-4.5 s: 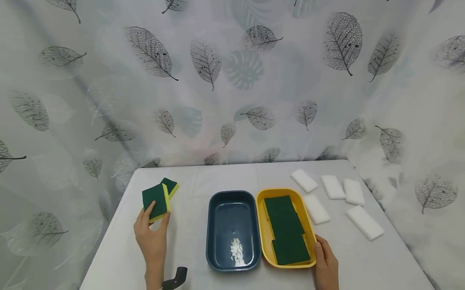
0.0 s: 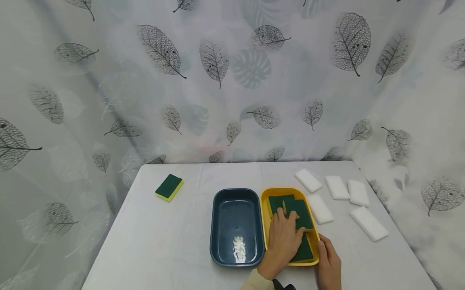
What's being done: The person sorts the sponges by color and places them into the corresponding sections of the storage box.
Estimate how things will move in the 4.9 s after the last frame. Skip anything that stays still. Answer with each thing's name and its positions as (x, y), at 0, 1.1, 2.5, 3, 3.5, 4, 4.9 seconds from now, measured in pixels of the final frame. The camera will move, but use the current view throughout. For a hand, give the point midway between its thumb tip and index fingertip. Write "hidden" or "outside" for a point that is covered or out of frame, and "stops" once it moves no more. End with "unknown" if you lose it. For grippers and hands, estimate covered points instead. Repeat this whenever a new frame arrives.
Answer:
left hand: (303, 223) (284, 216) (184, 186) (164, 190) (160, 192) (168, 192) (167, 191)

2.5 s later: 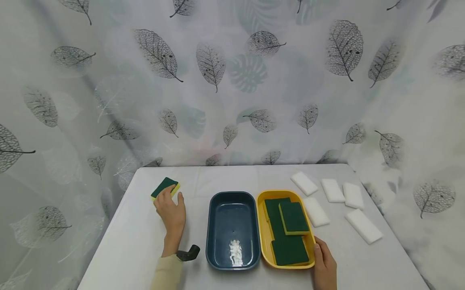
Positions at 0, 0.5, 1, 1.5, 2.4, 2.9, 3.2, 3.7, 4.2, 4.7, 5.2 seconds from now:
green and yellow sponge: (166, 188) (166, 188) (166, 188) (167, 189) (166, 190) (168, 191) (174, 190) (184, 191) (205, 195) (227, 201) (240, 201)
left hand: (180, 189) (160, 193) (156, 195) (164, 195) (163, 194) (164, 197) (169, 196) (180, 198) (201, 201) (220, 204) (235, 207)

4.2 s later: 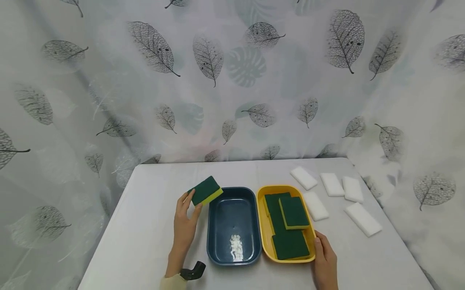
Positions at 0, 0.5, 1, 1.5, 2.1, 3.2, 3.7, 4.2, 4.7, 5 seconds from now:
green and yellow sponge: (206, 192) (227, 197) (241, 197) (254, 199) (268, 204) (271, 214) stops
left hand: (201, 198) (220, 200) (236, 203) (251, 207) (270, 211) (277, 223) (284, 222) (283, 222) (284, 224) (280, 223)

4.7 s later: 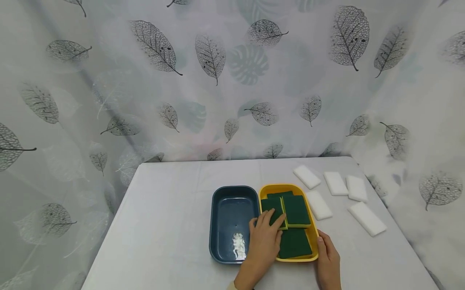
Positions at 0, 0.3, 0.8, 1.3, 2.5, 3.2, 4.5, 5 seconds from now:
white sponge: (319, 205) (319, 205) (319, 205) (319, 205) (318, 204) (323, 202) (306, 213) (282, 219)
left hand: (286, 222) (282, 222) (250, 216) (213, 221) (213, 227) stops
right hand: (320, 233) (320, 232) (326, 224) (330, 214) (321, 214) (328, 211) (313, 221) (288, 229)

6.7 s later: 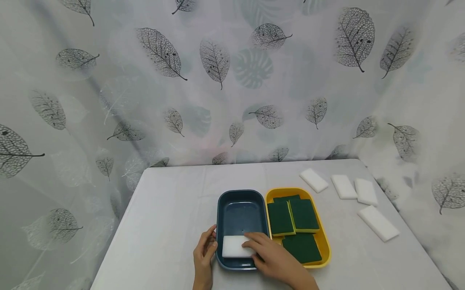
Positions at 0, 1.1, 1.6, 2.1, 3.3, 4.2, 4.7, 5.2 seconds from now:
right hand: (248, 252) (248, 258) (247, 255) (250, 239) (324, 213) (373, 219) (384, 223) (384, 227)

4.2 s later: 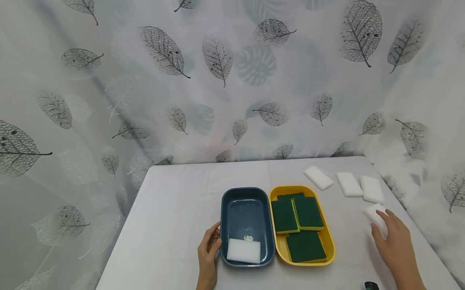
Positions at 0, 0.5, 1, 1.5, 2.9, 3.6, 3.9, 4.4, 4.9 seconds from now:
white sponge: (379, 217) (379, 217) (381, 219) (374, 215) (315, 201) (291, 199) (280, 203) (266, 206) (255, 211)
right hand: (380, 217) (391, 222) (390, 225) (382, 218) (322, 208) (299, 207) (288, 210) (274, 213) (263, 217)

